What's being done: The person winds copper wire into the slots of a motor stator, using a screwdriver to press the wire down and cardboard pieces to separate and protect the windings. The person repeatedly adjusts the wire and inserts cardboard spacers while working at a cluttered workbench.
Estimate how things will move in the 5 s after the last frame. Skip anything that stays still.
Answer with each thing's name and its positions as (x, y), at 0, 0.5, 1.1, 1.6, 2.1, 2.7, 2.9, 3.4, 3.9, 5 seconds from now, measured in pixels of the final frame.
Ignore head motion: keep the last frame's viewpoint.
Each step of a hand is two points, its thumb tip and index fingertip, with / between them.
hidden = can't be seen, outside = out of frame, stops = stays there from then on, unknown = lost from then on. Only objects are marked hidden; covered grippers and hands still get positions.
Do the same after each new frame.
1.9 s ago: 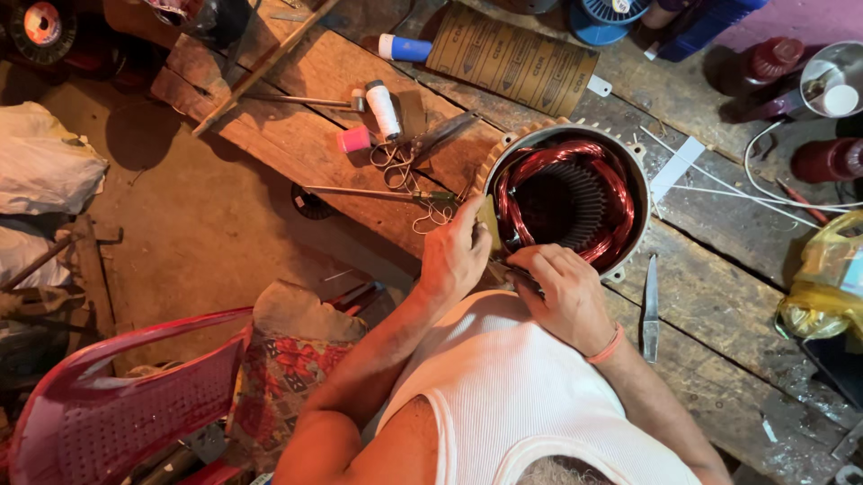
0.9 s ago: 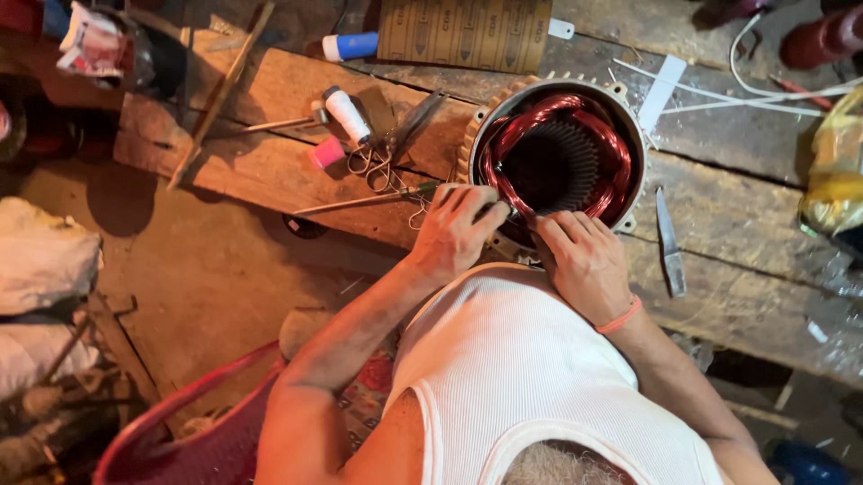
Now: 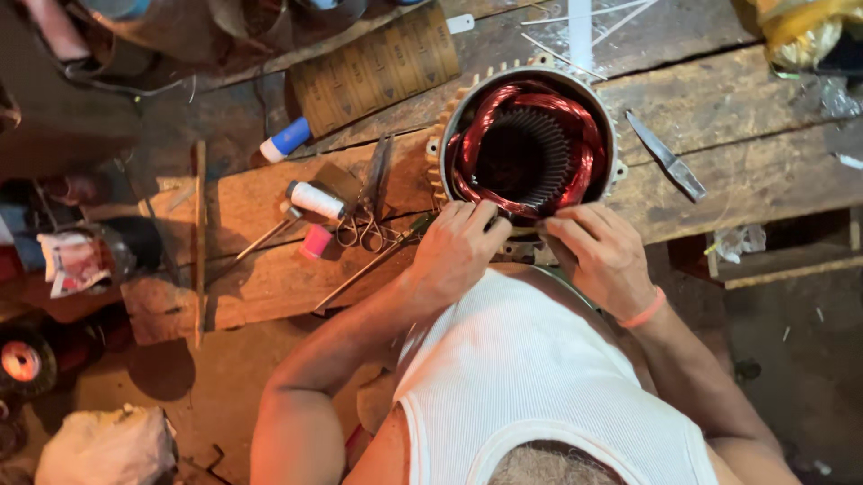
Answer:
left hand: (493, 241)/(499, 230) (500, 238)/(512, 224) (502, 253)/(514, 236) (511, 254)/(520, 230) (508, 242)/(514, 227) (504, 245)/(516, 231) (505, 244)/(523, 223) (504, 245)/(517, 226) stops
right hand: (550, 237)/(549, 223) (559, 205)/(561, 186) (567, 223)/(556, 202) (564, 211)/(559, 196) (560, 210)/(548, 190) (521, 186)/(545, 179) (520, 181)/(542, 178) (515, 183)/(539, 178) (516, 181)/(540, 177) (540, 242)/(544, 229)

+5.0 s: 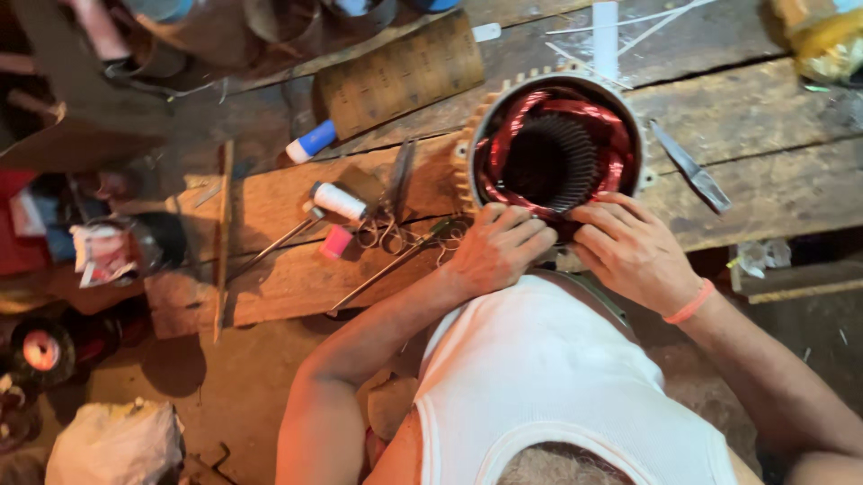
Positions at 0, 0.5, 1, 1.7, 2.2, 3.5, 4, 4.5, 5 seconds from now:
motor stator with copper windings: (553, 152) (548, 161) (543, 164) (567, 163) (568, 156) (564, 152) (563, 145) (567, 153) (603, 162)
long screwdriver with green handle: (396, 263) (396, 263) (381, 279) (561, 368) (664, 306) (706, 295) (722, 305) (718, 300) (752, 305)
left hand: (540, 249)/(552, 234) (387, 206)/(393, 192) (412, 260)/(402, 231) (590, 378)/(575, 352) (681, 292)/(674, 285) (726, 283)/(725, 288) (762, 303)/(741, 305) (750, 289)/(733, 290) (697, 291)/(721, 266)
right hand: (575, 248)/(580, 235) (570, 237)/(580, 226) (563, 247)/(569, 227) (634, 165)/(630, 149) (640, 153)/(632, 116) (636, 142)/(623, 104) (638, 137)/(624, 100) (634, 145)/(638, 102) outside/(813, 389)

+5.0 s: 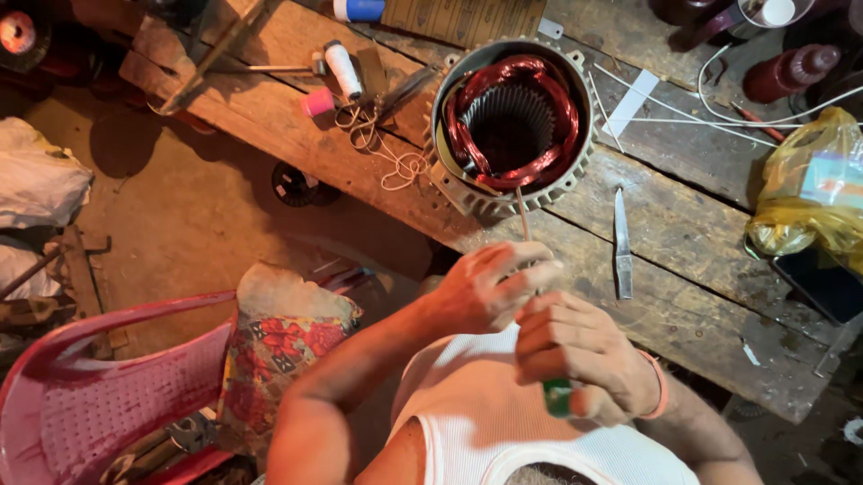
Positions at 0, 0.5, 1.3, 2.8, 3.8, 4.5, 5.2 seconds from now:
motor stator with copper windings: (512, 121) (515, 124) (512, 120) (514, 132) (505, 120) (500, 119) (492, 120)
long screwdriver with green handle: (539, 296) (557, 303) (554, 299) (581, 291) (577, 231) (586, 223) (579, 223)
left hand: (523, 290)/(547, 267) (476, 186)/(486, 175) (495, 218)/(504, 199) (475, 213)/(491, 193) (442, 180)/(450, 169) stops
right hand: (581, 401)/(525, 371) (611, 415)/(565, 396) (604, 410)/(563, 396) (697, 422)/(598, 367) (487, 203)/(484, 194) (486, 226)/(483, 208) (483, 229)/(477, 209)

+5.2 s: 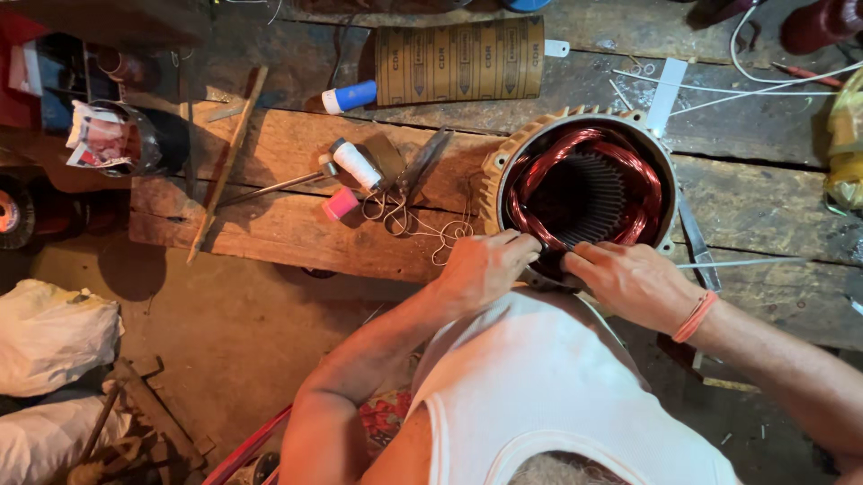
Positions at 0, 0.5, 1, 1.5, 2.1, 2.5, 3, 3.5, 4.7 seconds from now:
long screwdriver with green handle: (694, 265) (668, 283) (672, 290) (722, 324) (689, 283) (689, 272) (687, 269) (700, 271) (727, 317)
left hand: (529, 254)/(534, 243) (495, 232)/(504, 219) (510, 241)/(526, 227) (527, 264)/(529, 253) (535, 258)/(536, 251) (527, 259)/(532, 252) (526, 267)/(531, 257) (528, 265)/(527, 258) (558, 262)/(568, 251)
right hand: (584, 286)/(571, 267) (551, 267)/(551, 249) (564, 271)/(569, 256) (618, 284)/(616, 264) (570, 277)/(564, 254) (575, 280)/(562, 254) (575, 276)/(563, 255) (581, 283)/(562, 257) (594, 279)/(603, 242)

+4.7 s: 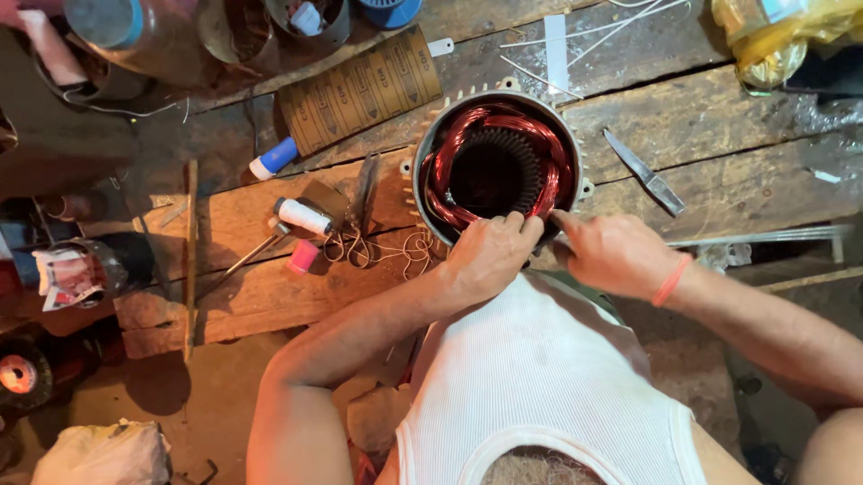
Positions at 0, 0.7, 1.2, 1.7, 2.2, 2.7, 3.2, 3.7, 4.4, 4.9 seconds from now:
motor stator with copper windings: (496, 171) (498, 168) (505, 164) (503, 157) (517, 164) (563, 153) (563, 153) (488, 158) (475, 167) (471, 177)
long screwdriver with green handle: (694, 242) (685, 240) (707, 182) (568, 210) (740, 150) (786, 149) outside outside outside (603, 7)
left hand: (521, 245)/(525, 232) (529, 233)/(525, 218) (537, 224)/(531, 219) (538, 213)/(525, 210) (554, 226)/(537, 213) (690, 193)/(699, 115) outside outside outside outside
right hand: (560, 249)/(556, 211) (568, 239)/(566, 209) (578, 232)/(550, 216) (573, 224)/(562, 218) (610, 210)/(581, 186) outside (598, 120)/(600, 89) (525, 182)/(544, 129) (515, 164)/(525, 122) (521, 165)/(522, 131)

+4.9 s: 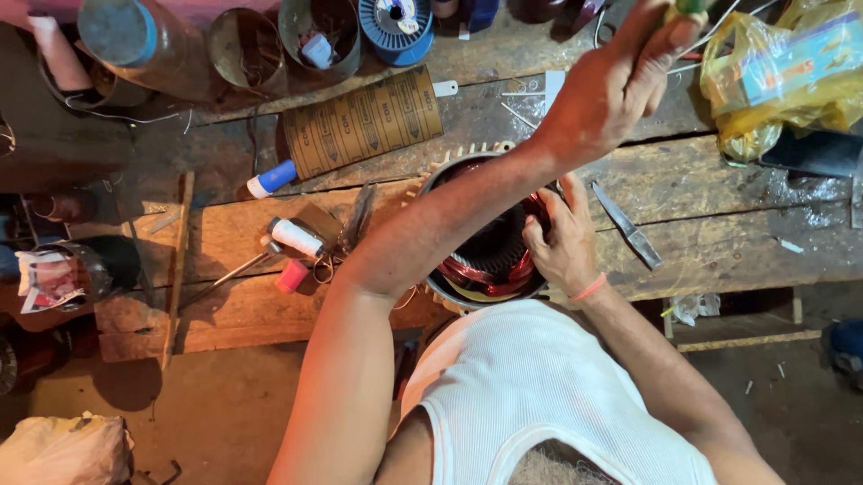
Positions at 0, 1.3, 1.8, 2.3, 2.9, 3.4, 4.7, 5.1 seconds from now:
motor stator with copper windings: (485, 232) (485, 230) (481, 232) (497, 226) (520, 217) (534, 217) (359, 338) (359, 338)
long screwdriver with green handle: (627, 88) (637, 120) (602, 198) (778, 92) (559, 276) (281, 285) (177, 442) (177, 442)
small brown cardboard piece: (318, 224) (318, 224) (318, 224) (318, 224) hidden hidden (295, 239) (388, 252)
left hand: (666, 58)/(676, 1) (634, 116)/(648, 106) (571, 194)/(587, 158) (683, 92)/(705, 77) (482, 299)/(530, 217) (294, 237)/(305, 216) (298, 234)/(293, 222) (353, 291)/(344, 274)
right hand: (532, 217)/(536, 185) (542, 216)/(542, 190) (529, 223)/(538, 195) (590, 220)/(605, 173) (569, 226)/(587, 162) (604, 224)/(625, 148) (419, 312)/(414, 272) (380, 283)/(372, 256)

